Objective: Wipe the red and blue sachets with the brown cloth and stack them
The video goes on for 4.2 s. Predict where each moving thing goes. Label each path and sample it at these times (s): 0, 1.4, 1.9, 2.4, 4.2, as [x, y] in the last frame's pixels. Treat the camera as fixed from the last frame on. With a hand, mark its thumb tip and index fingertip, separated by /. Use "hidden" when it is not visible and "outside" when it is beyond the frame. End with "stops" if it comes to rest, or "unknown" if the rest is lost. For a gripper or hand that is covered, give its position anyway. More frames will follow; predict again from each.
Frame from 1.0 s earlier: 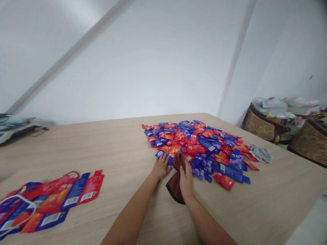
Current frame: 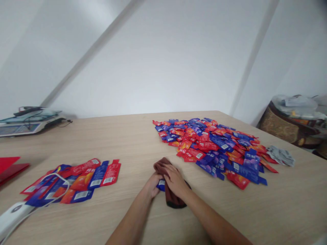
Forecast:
brown cloth: [171, 185] [181, 183] [162, 187] [178, 183] [175, 177]
blue sachet: hidden [158, 172] [159, 185] [166, 182] [167, 179]
right hand: [167, 175]/[160, 165] [182, 171]/[179, 160] [162, 183]/[153, 171] [177, 173]/[171, 162] [173, 173]/[163, 165]

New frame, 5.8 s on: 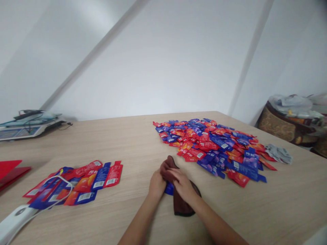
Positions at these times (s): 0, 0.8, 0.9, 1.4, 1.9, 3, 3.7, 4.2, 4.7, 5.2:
brown cloth: [178, 188] [187, 179] [187, 179] [177, 183] [180, 182] [193, 169] [190, 169] [180, 181] [174, 188] [180, 184]
blue sachet: [169, 188] [163, 168] [163, 167] [166, 185] [136, 178] [118, 166] stops
red sachet: hidden hidden hidden hidden hidden [182, 153] [170, 170] [168, 181] [164, 187] [166, 183]
left hand: [167, 175]/[167, 171] [163, 174]/[164, 170] [161, 170]/[163, 169] [160, 172]/[163, 174] [154, 173]/[152, 165] [177, 157]/[177, 149] [154, 177]/[161, 171] [165, 170]/[164, 162] [167, 170]/[167, 166] [165, 172]/[167, 169]
right hand: [178, 181]/[169, 170] [187, 172]/[180, 162] [186, 170]/[181, 160] [175, 178]/[169, 166] [179, 177]/[173, 166] [200, 163]/[199, 155] [197, 163]/[197, 156] [182, 171]/[179, 161] [171, 179]/[164, 167] [177, 174]/[169, 163]

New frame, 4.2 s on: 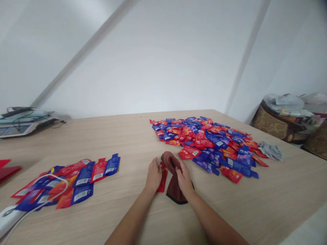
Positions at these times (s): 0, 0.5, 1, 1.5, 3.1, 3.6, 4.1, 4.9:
brown cloth: [175, 179] [168, 185] [174, 182] [172, 200] [165, 183] [170, 180] [174, 177] [170, 190]
red sachet: [162, 179] [159, 185] [160, 181] [158, 174] hidden [145, 169] [167, 174] [164, 184]
left hand: [161, 168]/[159, 160] [162, 169]/[162, 164] [160, 170]/[162, 168] [158, 168]/[160, 168] unknown
right hand: [177, 169]/[174, 160] [165, 177]/[159, 165] [172, 172]/[164, 161] [172, 191]/[162, 198] [166, 182]/[153, 174] unknown

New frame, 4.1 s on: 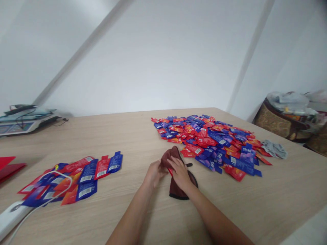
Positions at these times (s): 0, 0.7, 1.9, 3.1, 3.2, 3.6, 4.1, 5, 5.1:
brown cloth: [177, 175] [173, 187] [171, 189] [169, 189] [167, 189] [178, 175] [171, 195] [179, 175] [179, 175]
red sachet: [170, 171] [167, 181] hidden [160, 187] [158, 189] [163, 185] [156, 171] [163, 178] [155, 169]
right hand: [175, 170]/[169, 159] [171, 183]/[161, 186] [168, 185]/[154, 184] [166, 180]/[158, 170] [162, 184]/[155, 172] [175, 169]/[168, 159] [171, 190]/[162, 201] [178, 172]/[171, 164] [178, 172]/[171, 164]

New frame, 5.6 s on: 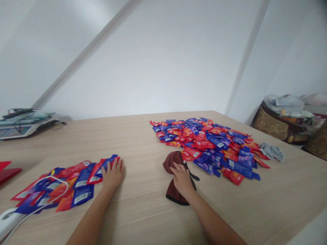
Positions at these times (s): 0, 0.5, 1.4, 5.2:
brown cloth: [177, 179] [189, 173] [197, 164] [181, 183]
red sachet: [115, 167] [90, 168] [101, 174] [101, 174]
red sachet: [189, 155] [188, 155] [186, 154] [157, 172]
left hand: [123, 168]/[121, 160] [93, 177]/[96, 168] [181, 160]/[185, 154] [153, 168]/[153, 164]
right hand: [177, 176]/[170, 167] [191, 166]/[184, 160] [204, 161]/[203, 156] [180, 177]/[172, 177]

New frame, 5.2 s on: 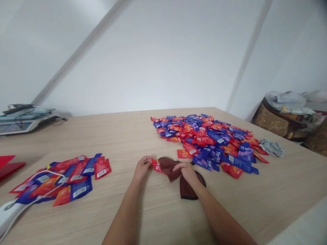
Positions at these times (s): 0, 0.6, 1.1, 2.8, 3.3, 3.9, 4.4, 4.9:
brown cloth: [181, 177] [183, 170] [172, 177] [175, 181] [171, 184] [169, 181] [177, 175] [184, 164]
red sachet: [157, 166] [154, 178] [160, 181] [157, 164] [154, 158] [156, 165] [154, 165] [102, 163]
left hand: [153, 162]/[153, 159] [153, 165]/[155, 163] [156, 166]/[159, 168] [155, 163]/[156, 161] [157, 163]/[158, 161] [156, 164]/[156, 161] [159, 169]/[156, 160] [106, 169]/[102, 163]
right hand: [180, 171]/[173, 171] [186, 164]/[182, 153] [168, 175]/[161, 163] [176, 174]/[168, 177] [167, 184]/[155, 184] [167, 177]/[158, 170] [175, 170]/[168, 162] [189, 158]/[185, 151]

